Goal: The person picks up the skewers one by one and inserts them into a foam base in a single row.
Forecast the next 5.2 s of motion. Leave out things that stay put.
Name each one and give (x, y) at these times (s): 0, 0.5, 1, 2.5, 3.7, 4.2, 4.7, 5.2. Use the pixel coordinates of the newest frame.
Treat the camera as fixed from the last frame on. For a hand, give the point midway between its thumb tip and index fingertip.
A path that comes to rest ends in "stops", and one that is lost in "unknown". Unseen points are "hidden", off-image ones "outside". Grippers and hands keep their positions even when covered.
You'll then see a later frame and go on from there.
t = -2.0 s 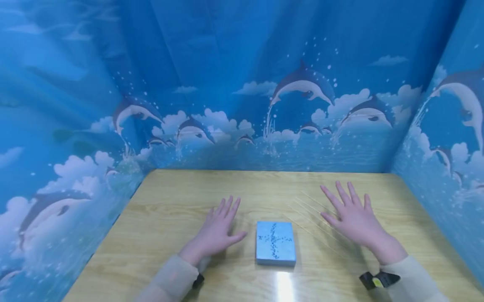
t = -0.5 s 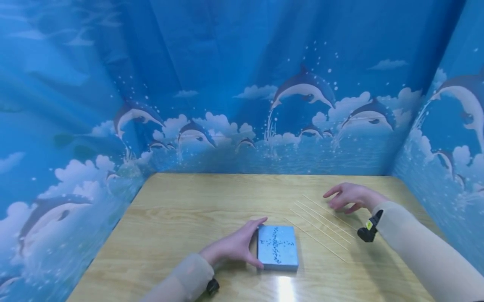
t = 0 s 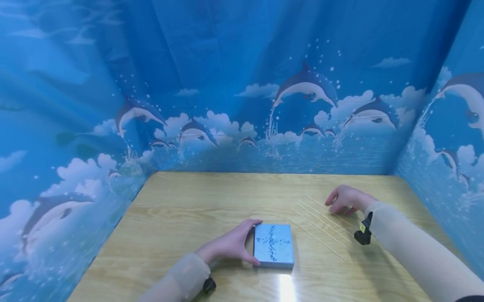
thin wooden skewer: (330, 211) (331, 210) (331, 210) (313, 178) (258, 211) (256, 216) stops
right hand: (330, 209) (331, 212) (332, 212) (310, 185) (257, 214) (255, 219) stops

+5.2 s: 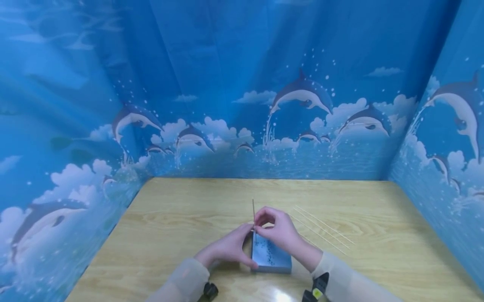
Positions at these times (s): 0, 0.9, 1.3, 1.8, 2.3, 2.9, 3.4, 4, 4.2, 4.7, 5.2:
right hand: (254, 226) (273, 209) (291, 190) (307, 183) (316, 198) (320, 213) (319, 219) (318, 222) (320, 222) (320, 223) (321, 216)

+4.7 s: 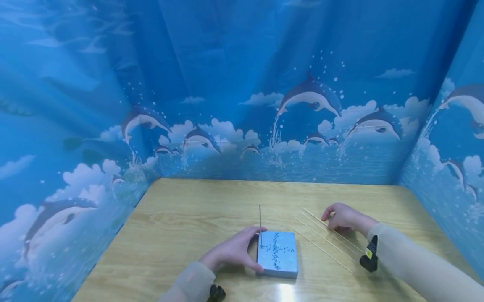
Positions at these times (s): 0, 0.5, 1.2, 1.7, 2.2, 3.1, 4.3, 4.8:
thin wooden skewer: (334, 231) (337, 227) (328, 214) (325, 192) (311, 203) (273, 217) (267, 225) (269, 225)
right hand: (327, 227) (328, 220) (323, 210) (324, 200) (310, 203) (272, 219) (267, 226) (267, 228)

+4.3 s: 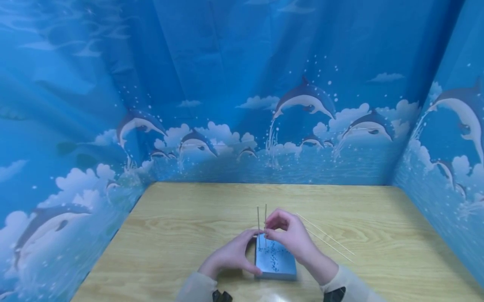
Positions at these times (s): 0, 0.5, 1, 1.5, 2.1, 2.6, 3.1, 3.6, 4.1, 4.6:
right hand: (265, 228) (265, 230) (266, 230) (271, 227) (315, 203) (324, 208) (325, 216) (324, 224) (321, 231) (321, 234)

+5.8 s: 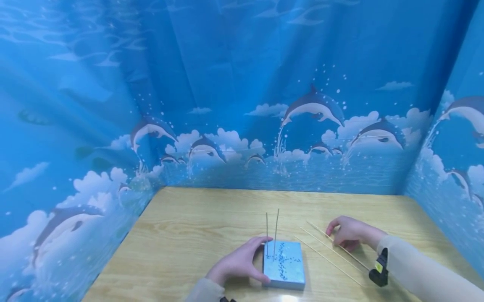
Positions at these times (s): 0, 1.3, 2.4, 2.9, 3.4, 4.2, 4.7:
thin wooden skewer: (338, 246) (329, 221) (300, 220) (289, 227) (286, 231) stops
right hand: (333, 242) (323, 218) (297, 224) (288, 230) (285, 234) stops

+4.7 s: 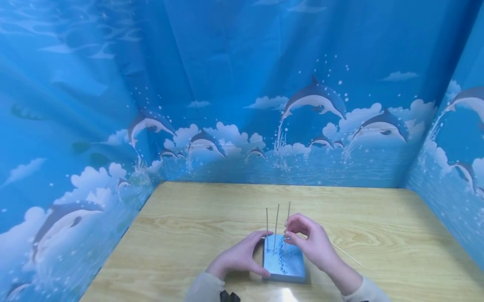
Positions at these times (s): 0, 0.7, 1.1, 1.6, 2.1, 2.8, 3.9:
right hand: (285, 230) (283, 232) (283, 232) (294, 226) (315, 211) (332, 219) (332, 237)

